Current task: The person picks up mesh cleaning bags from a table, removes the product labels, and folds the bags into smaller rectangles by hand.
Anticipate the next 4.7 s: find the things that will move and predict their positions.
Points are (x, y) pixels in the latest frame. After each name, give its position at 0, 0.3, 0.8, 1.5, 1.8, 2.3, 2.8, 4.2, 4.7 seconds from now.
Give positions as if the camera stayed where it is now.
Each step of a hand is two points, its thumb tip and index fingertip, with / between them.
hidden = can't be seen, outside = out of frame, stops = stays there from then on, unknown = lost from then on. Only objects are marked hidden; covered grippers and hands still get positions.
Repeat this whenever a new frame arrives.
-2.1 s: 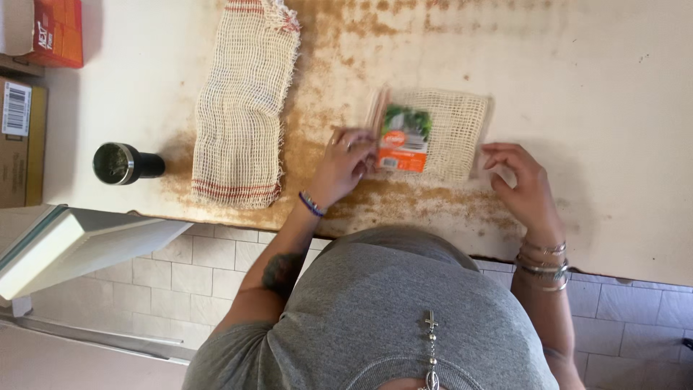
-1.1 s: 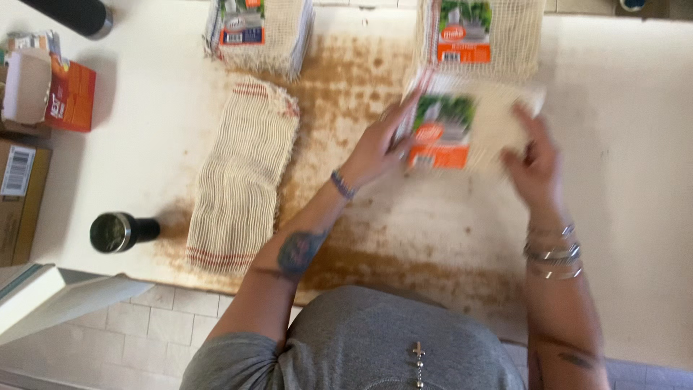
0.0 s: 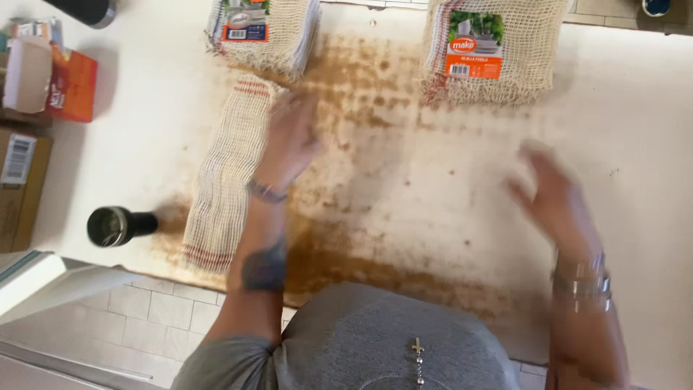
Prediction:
bundle of cream mesh cloths: (230, 173) (243, 170) (343, 187) (433, 209) (433, 214) (435, 227) (434, 222) (487, 250) (543, 290)
cream mesh cloth with red stripes: hidden hidden hidden hidden hidden (420, 271) (355, 216) (373, 214) (386, 227)
left hand: (315, 134)/(316, 113) (249, 225)/(244, 201) (367, 256)/(375, 233) (433, 302)/(442, 286) (423, 291)/(430, 288) (395, 282)/(401, 278) (277, 262)/(277, 257) (354, 213)/(335, 180) (375, 227)/(368, 193)
right hand: (512, 182)/(524, 149) (454, 294)/(456, 268) (412, 320)/(415, 302) (440, 317)/(446, 305) (424, 316)/(438, 303) (441, 323)/(447, 305) (439, 315)/(445, 299) (517, 271)/(532, 260) (566, 313)/(595, 312)

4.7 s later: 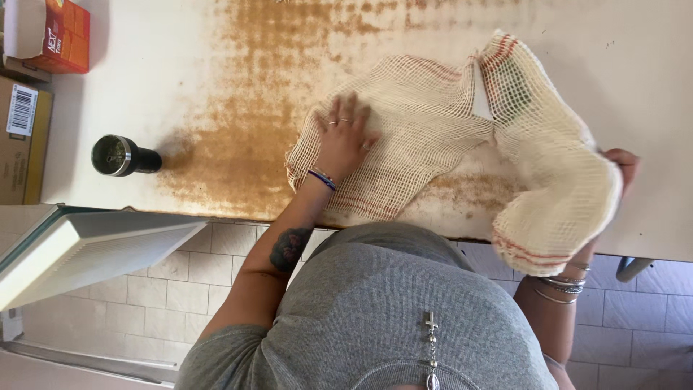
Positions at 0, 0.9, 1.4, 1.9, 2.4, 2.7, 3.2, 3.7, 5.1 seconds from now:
bundle of cream mesh cloths: (552, 157) (483, 152) (477, 148) (476, 150) (473, 152) (471, 150) (469, 156) (463, 154) (461, 153)
cream mesh cloth with red stripes: (390, 135) (385, 131) (383, 131) (381, 132) (378, 134) (377, 133) (380, 132) (380, 129) (373, 140)
orange and green product label: (481, 97) (489, 89) (469, 96) (463, 98) (455, 95) (455, 92) (456, 106) (459, 96) (434, 100)
left hand: (379, 136)/(368, 102) (468, 125)/(464, 119) (457, 115)/(456, 112) (449, 112)/(453, 110) (440, 106)/(446, 106) (439, 100)/(443, 101) (459, 102)/(450, 93) (459, 101)/(462, 102) (417, 81)/(415, 104)
right hand: (577, 172)/(607, 161) (470, 125)/(487, 129) (493, 134)/(495, 120) (491, 136)/(494, 121) (490, 139)/(491, 127) (489, 138)/(491, 126) (469, 156)/(479, 134) (476, 126)/(488, 107) (490, 121)/(498, 109)

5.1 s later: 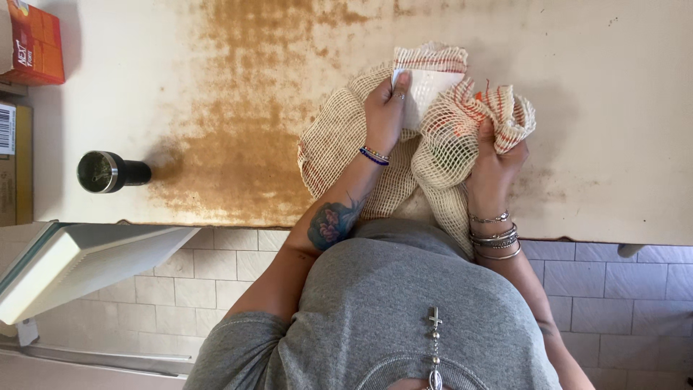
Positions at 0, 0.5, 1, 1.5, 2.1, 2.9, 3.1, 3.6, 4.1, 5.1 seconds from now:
bundle of cream mesh cloths: (455, 152) (459, 151) (455, 170) (449, 177) (444, 177) (445, 168) (447, 168) (448, 162) (456, 154) (287, 122)
cream mesh cloth with red stripes: (363, 141) (363, 142) (364, 134) (361, 139) (359, 146) (360, 141) (361, 141) (343, 143) (342, 137) (387, 135)
orange and green product label: (424, 95) (423, 87) (429, 107) (419, 140) (410, 124) (411, 119) (409, 119) (355, 76) (381, 81) (420, 89)
left hand: (405, 76)/(405, 100) (401, 70)/(402, 93) (428, 94)/(417, 83) (431, 109)/(423, 108) (405, 89)/(404, 87) (400, 83)/(398, 90) (399, 83)/(399, 90) (326, 40)/(317, 30) (386, 140)/(376, 96) (282, 139)/(249, 71)
right hand: (484, 118)/(491, 105) (490, 119)/(497, 105) (438, 123)/(458, 107) (441, 122)/(439, 140) (456, 124)/(464, 151) (466, 126)/(457, 148) (469, 126)/(460, 148) (466, 137)/(490, 127) (436, 211)/(468, 177) (378, 224)/(363, 185)

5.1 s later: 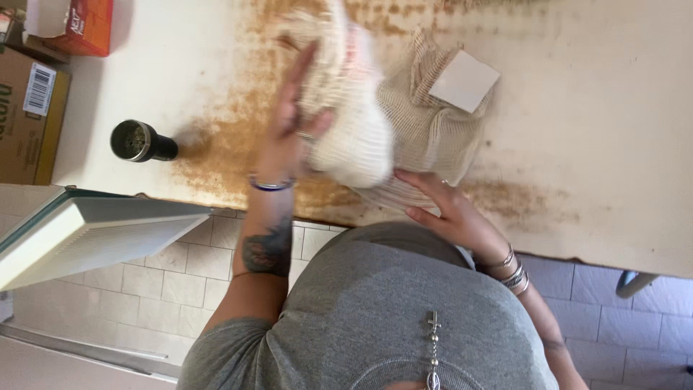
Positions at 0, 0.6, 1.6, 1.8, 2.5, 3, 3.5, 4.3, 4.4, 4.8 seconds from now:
bundle of cream mesh cloths: (341, 97) (291, 94) (260, 100) stops
cream mesh cloth with red stripes: (428, 125) (418, 124) (440, 152) (443, 148) (444, 111) (445, 116) (448, 118) (438, 124) (437, 123) (438, 117)
orange and green product label: (463, 81) (463, 81) (463, 81) (463, 81) (514, 20) (507, 46) (505, 57) (494, 60) stops
left hand: (333, 113)/(313, 46) (325, 119)/(311, 95) (362, 165)/(361, 149) (388, 91)/(390, 79) (417, 26)/(406, 16) (398, 32)/(385, 12) (379, 62)/(372, 46) (471, 90)/(488, 60) (475, 83)/(484, 66) (479, 79)/(483, 68)
right hand: (408, 210)/(397, 172) (457, 179)/(470, 174) (508, 170)/(517, 174) (532, 91)/(538, 88) (545, 20)/(550, 23) (534, 49)/(551, 39) (527, 83)/(550, 68) (493, 92)/(491, 80) (489, 89)/(489, 79) (491, 73)/(484, 70)

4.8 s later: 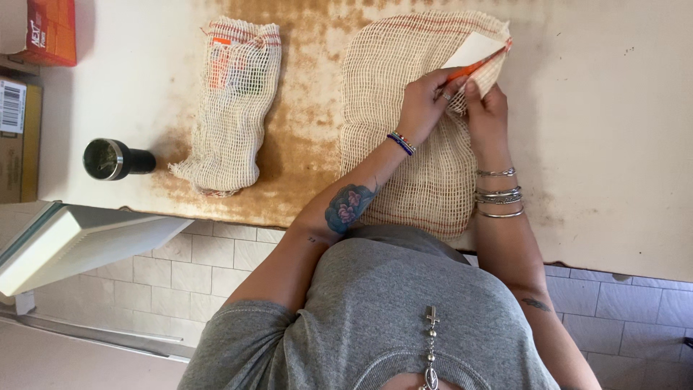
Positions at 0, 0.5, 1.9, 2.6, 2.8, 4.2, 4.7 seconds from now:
cream mesh cloth with red stripes: (417, 125) (420, 124) (424, 130) (427, 128) (426, 126) (423, 132) (430, 141)
orange and green product label: (474, 56) (456, 38) (238, 72) stops
left hand: (460, 82)/(464, 69) (436, 53)/(446, 55) (335, 140)/(347, 133) (378, 53)/(391, 26) (390, 23)/(378, 17) (350, 218)/(355, 206) (358, 218)/(353, 204)
right hand: (469, 79)/(464, 73) (472, 81)/(471, 102) (504, 90)/(516, 71) (456, 80)/(498, 43) (452, 84)/(500, 35) (442, 249)/(444, 219) (484, 231)/(482, 227)

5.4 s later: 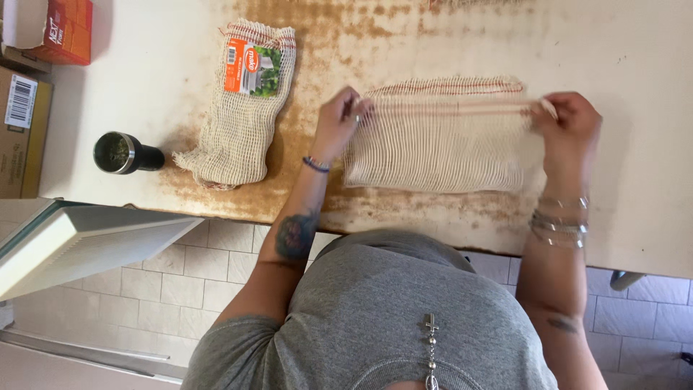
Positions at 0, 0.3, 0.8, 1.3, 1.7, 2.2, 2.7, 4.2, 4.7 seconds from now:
cream mesh cloth with red stripes: (439, 139) (432, 129) (429, 128) (436, 126) (439, 125) (434, 123) (433, 126) (435, 138) (437, 131)
left hand: (368, 102)/(362, 109) (358, 86)/(349, 90) (365, 90)/(346, 77) (349, 109)/(360, 103) (360, 131)/(356, 95) (431, 155)/(428, 120) (360, 135)/(366, 117) (396, 118)/(398, 94) (400, 122)/(404, 100)
right hand: (532, 105)/(542, 101) (513, 86)/(511, 91) (513, 77)/(523, 83) (468, 124)/(473, 104) (435, 142)/(463, 98) (419, 154)/(432, 112) (469, 169)/(480, 170) (487, 131)/(509, 114) (481, 133)/(485, 113)

